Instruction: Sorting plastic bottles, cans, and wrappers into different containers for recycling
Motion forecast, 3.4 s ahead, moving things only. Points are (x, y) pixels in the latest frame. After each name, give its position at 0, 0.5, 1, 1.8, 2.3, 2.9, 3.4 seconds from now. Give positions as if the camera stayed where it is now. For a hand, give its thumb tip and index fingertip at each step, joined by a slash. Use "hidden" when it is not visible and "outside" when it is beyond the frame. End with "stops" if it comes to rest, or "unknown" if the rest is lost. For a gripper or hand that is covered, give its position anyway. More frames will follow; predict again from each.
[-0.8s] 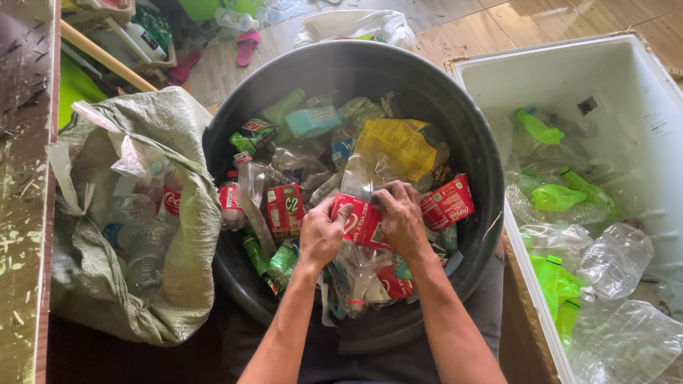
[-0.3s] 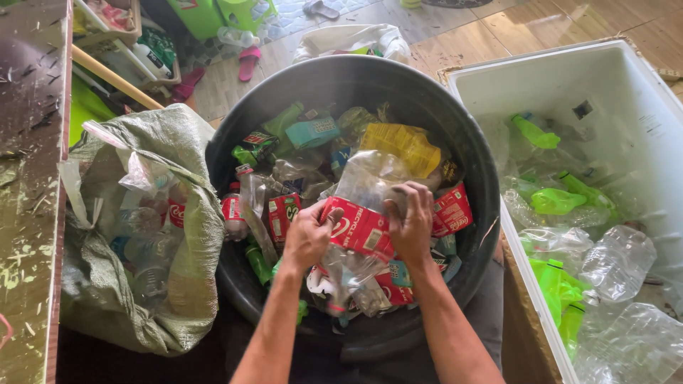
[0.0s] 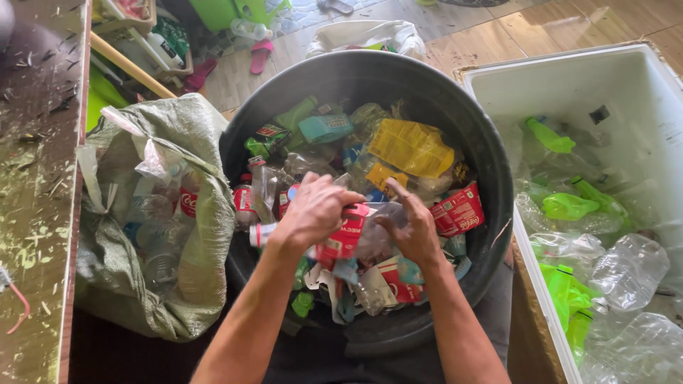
large clear Coca-Cola bottle with red label: (346, 231) (375, 174) (397, 184) stops
small red utility knife: hidden (369, 206) (365, 201) (390, 198) (373, 200) (382, 202) (379, 202)
left hand: (349, 211)/(354, 208) (362, 201)/(372, 180) (373, 199)/(373, 187) (387, 195)/(385, 193) (381, 206)/(369, 197) (382, 211)/(378, 201) (379, 208)/(378, 205)
right hand: (373, 221)/(389, 181) (387, 212)/(391, 185) (403, 200)/(407, 199) (397, 194)/(399, 203) (409, 190)/(409, 199) stops

